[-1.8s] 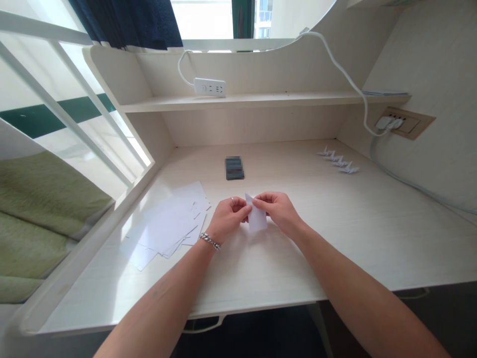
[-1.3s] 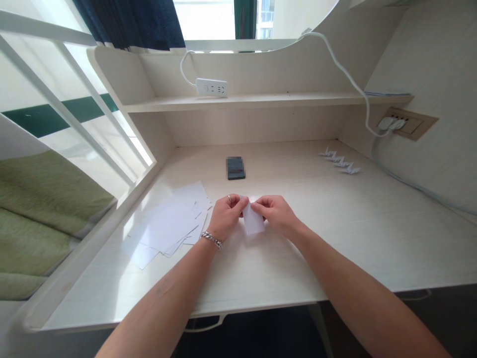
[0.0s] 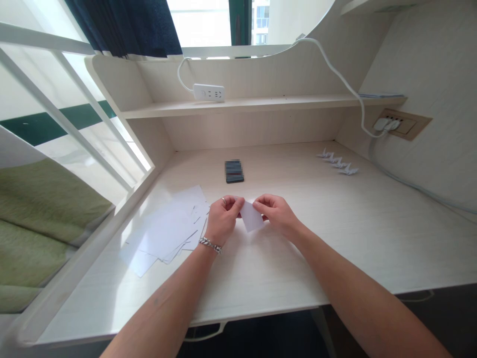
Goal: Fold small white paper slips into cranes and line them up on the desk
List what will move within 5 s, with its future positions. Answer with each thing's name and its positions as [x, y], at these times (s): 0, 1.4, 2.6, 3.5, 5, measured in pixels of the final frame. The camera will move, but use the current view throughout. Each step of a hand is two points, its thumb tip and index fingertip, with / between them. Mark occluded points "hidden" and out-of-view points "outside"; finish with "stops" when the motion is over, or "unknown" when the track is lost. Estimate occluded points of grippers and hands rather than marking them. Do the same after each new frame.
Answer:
small white folded paper slip: [251, 217] [258, 222] [252, 204] [257, 216] [259, 217]
left hand: [245, 199]/[242, 205] [251, 207]/[248, 211] [244, 204]/[238, 193] [250, 211]/[254, 207] [247, 213]/[253, 206]

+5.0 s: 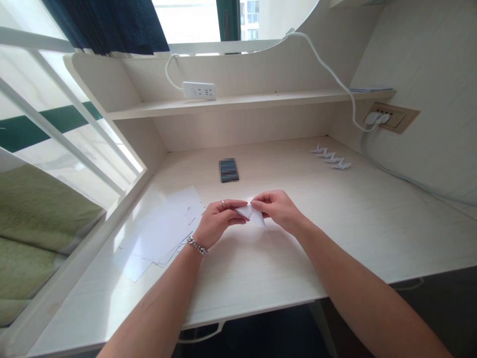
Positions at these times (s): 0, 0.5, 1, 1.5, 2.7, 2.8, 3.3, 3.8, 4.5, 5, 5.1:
left hand: [241, 212]/[247, 205] [250, 209]/[248, 209] [249, 208]/[245, 208] [250, 211]/[245, 208] [247, 215]/[246, 210] [245, 218]/[243, 208] [248, 208]/[245, 213] stops

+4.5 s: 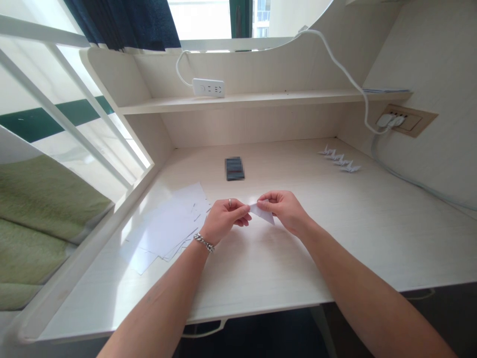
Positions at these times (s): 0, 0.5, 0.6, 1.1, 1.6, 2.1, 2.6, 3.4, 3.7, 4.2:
small white folded paper slip: [262, 212] [261, 215] [260, 214] [259, 217] [257, 216] [259, 219] [265, 206] [256, 221] [249, 215] [254, 212]
left hand: [253, 207]/[249, 214] [255, 208]/[252, 214] [254, 207]/[251, 213] [255, 209]/[253, 213] [254, 208]/[251, 212] [253, 210]/[252, 215] [243, 205]/[243, 207] [254, 207]/[252, 213] [243, 199]/[241, 206] [246, 204]/[245, 208]
right hand: [256, 203]/[258, 204] [254, 205]/[255, 208] [255, 204]/[254, 207] [255, 207]/[256, 210] [256, 201]/[257, 208] [256, 205]/[257, 211] [265, 195]/[268, 200] [257, 209]/[255, 215] [262, 210]/[261, 215] [258, 204]/[258, 208]

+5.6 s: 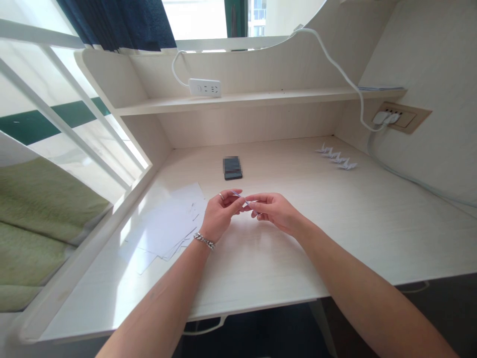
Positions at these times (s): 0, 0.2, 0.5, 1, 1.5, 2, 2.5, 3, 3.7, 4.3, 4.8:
small white folded paper slip: [244, 201] [245, 201] [245, 202] [245, 204] [248, 203] [249, 204] [255, 210] [257, 211] [249, 192] [248, 199] [247, 201]
left hand: [246, 199]/[242, 193] [246, 200]/[243, 193] [246, 201]/[243, 193] [245, 204]/[243, 193] [246, 208]/[252, 195] [243, 196]/[246, 200] [249, 204]/[250, 200] [252, 208]/[247, 207] [240, 194]/[237, 200] [248, 204]/[244, 203] [249, 202]/[242, 202]
right hand: [249, 204]/[245, 201] [249, 205]/[244, 202] [250, 206]/[244, 202] [247, 206]/[242, 200] [251, 205]/[245, 197] [252, 204]/[249, 202] [252, 206]/[251, 200] [252, 208]/[251, 204] [247, 201]/[254, 183] [250, 203]/[250, 191] [250, 200]/[251, 195]

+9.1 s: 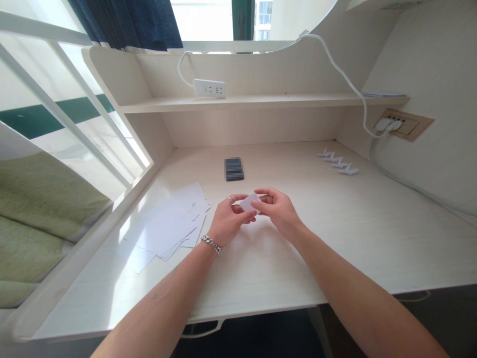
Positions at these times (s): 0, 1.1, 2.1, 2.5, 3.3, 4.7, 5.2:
left hand: [259, 211]/[249, 199] [255, 207]/[249, 202] [235, 191]/[231, 198] [254, 206]/[246, 208] [248, 197]/[243, 202] [248, 198]/[245, 204] [250, 202]/[248, 205]
right hand: [253, 201]/[255, 193] [252, 202]/[256, 193] [250, 205]/[254, 194] [250, 204]/[254, 194] [248, 206]/[252, 197] [252, 201]/[253, 196] [251, 203]/[247, 199]

